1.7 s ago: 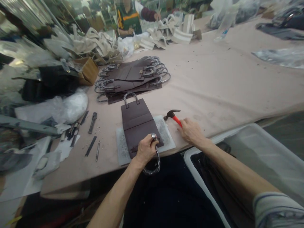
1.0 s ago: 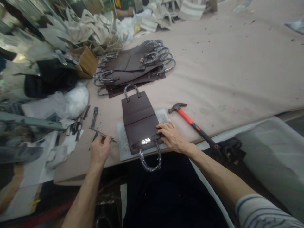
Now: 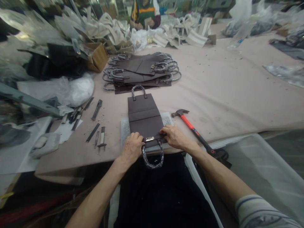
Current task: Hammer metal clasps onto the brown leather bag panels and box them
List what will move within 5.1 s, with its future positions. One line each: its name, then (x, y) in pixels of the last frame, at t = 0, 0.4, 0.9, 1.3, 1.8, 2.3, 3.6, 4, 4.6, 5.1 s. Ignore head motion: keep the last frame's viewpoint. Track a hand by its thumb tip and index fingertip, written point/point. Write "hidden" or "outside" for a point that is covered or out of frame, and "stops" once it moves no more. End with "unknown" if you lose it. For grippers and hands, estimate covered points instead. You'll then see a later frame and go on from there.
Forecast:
two-pronged steel punch: (102, 139) (102, 139) (102, 139) (102, 133) (108, 132) (119, 129) (163, 128) (166, 128) (169, 130) (169, 126)
left hand: (142, 142)/(142, 142) (106, 134)/(106, 133) (91, 134)/(90, 134) (107, 138)/(101, 141) (108, 137)/(103, 140) (116, 138)/(113, 141) (160, 136)/(161, 137) stops
right hand: (167, 136)/(161, 135) (167, 136)/(162, 136) (160, 136)/(160, 135) (161, 136)/(161, 135) (168, 142)/(162, 141) (169, 144)/(162, 142) (170, 143)/(165, 141) stops

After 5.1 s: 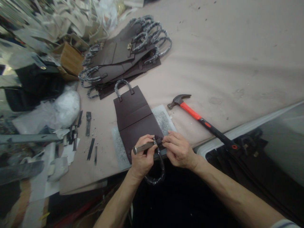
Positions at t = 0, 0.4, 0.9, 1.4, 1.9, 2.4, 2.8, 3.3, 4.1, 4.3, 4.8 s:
red and black claw hammer: (199, 118) (199, 118) (199, 118) (198, 129) (198, 156) (213, 145) (210, 155) (206, 134) (197, 122) stops
two-pronged steel punch: (145, 146) (143, 143) (146, 142) (153, 139) (155, 138) (155, 139) (155, 137) (153, 139) (147, 142) (129, 143) (95, 149)
left hand: (154, 144)/(155, 144) (153, 143)/(154, 142) (154, 144)/(153, 141) (157, 143)/(158, 141) (157, 143)/(159, 142) (157, 143)/(160, 142) (157, 143)/(159, 142) (158, 143)/(159, 140) (154, 144)/(154, 142) (139, 142)/(138, 138) (102, 151)/(102, 152)
right hand: (169, 148)/(161, 148) (172, 144)/(166, 146) (192, 135)/(186, 134) (192, 129)/(193, 127) (192, 168)/(209, 172) (198, 149)/(213, 158) (195, 161)/(206, 164) (197, 136)/(204, 145) (164, 140)/(158, 130) stops

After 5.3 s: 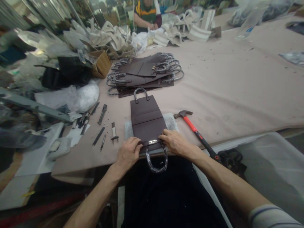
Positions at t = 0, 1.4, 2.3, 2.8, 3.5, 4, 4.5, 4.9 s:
flat dark steel chisel punch: (99, 136) (99, 136) (99, 136) (98, 134) (111, 141) (118, 139) (132, 135) (140, 140)
left hand: (139, 143)/(140, 142) (139, 152)/(146, 149) (110, 137)/(113, 134) (100, 139)/(97, 140) (113, 140)/(113, 140) (121, 138)/(121, 137) (138, 137)/(136, 135) (145, 140)/(145, 138)
right hand: (163, 141)/(161, 141) (167, 153)/(158, 143) (163, 147)/(157, 136) (162, 145)/(157, 138) stops

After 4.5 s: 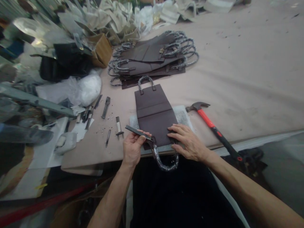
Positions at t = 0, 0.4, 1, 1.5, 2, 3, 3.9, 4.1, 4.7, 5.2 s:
red and black claw hammer: (213, 128) (213, 128) (213, 128) (213, 128) (213, 128) (213, 128) (227, 133) (203, 147) (217, 143) (212, 129)
flat dark steel chisel punch: (138, 132) (147, 136) (150, 135) (153, 134) (152, 135) (158, 136) stops
left hand: (145, 135)/(142, 132) (153, 137)/(153, 135) (155, 136)/(156, 135) (156, 136)/(158, 135) (157, 136)/(158, 136) (160, 138)/(162, 136) stops
right hand: (172, 146)/(167, 136) (172, 146)/(167, 136) (172, 146)/(167, 136) (172, 147)/(167, 136) (173, 147)/(167, 137) (177, 142)/(173, 131) (209, 134)/(214, 140) (199, 145)/(207, 154) (203, 141)/(214, 150) (203, 130)/(211, 139)

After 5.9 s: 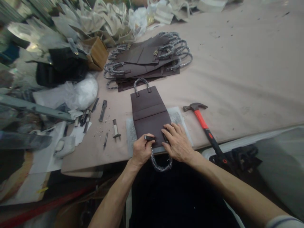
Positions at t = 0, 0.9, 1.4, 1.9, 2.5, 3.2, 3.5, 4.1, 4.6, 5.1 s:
red and black claw hammer: (205, 128) (205, 128) (205, 128) (205, 128) (205, 128) (206, 137) (209, 140) (198, 134) (206, 128) (206, 128)
flat dark steel chisel punch: (149, 138) (145, 136) (147, 136) (150, 136) (151, 135) (153, 135) (154, 135) (154, 136) (153, 137) (116, 129)
left hand: (152, 140)/(153, 138) (150, 137)/(151, 136) (152, 137)/(153, 135) (153, 137)/(154, 136) (153, 138)/(156, 137) (155, 138)/(157, 137) (155, 139)/(157, 137) (155, 139)/(157, 137) (155, 139)/(157, 137) (121, 131)/(121, 131)

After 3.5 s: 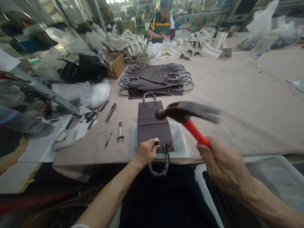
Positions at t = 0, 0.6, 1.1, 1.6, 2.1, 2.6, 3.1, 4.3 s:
red and black claw hammer: (207, 145) (197, 144) (201, 143) stops
flat dark steel chisel punch: (157, 142) (157, 142) (156, 143) (123, 130) (129, 128) stops
thin round steel hole punch: (108, 139) (108, 139) (108, 139) (109, 139) (109, 138) (109, 137) (132, 135) (155, 143)
left hand: (158, 145)/(160, 144) (158, 145)/(160, 144) (158, 145)/(160, 144) (127, 133)/(127, 134) (125, 129)/(125, 130) (109, 142)/(107, 142) (134, 136)/(131, 133) (156, 144)/(158, 144)
right hand: (195, 148)/(196, 154) (191, 144)/(196, 153) (173, 145)/(173, 135) (164, 148)/(162, 139) (164, 147)/(162, 138) (163, 146)/(162, 138) (163, 149)/(162, 139) (181, 143)/(181, 136)

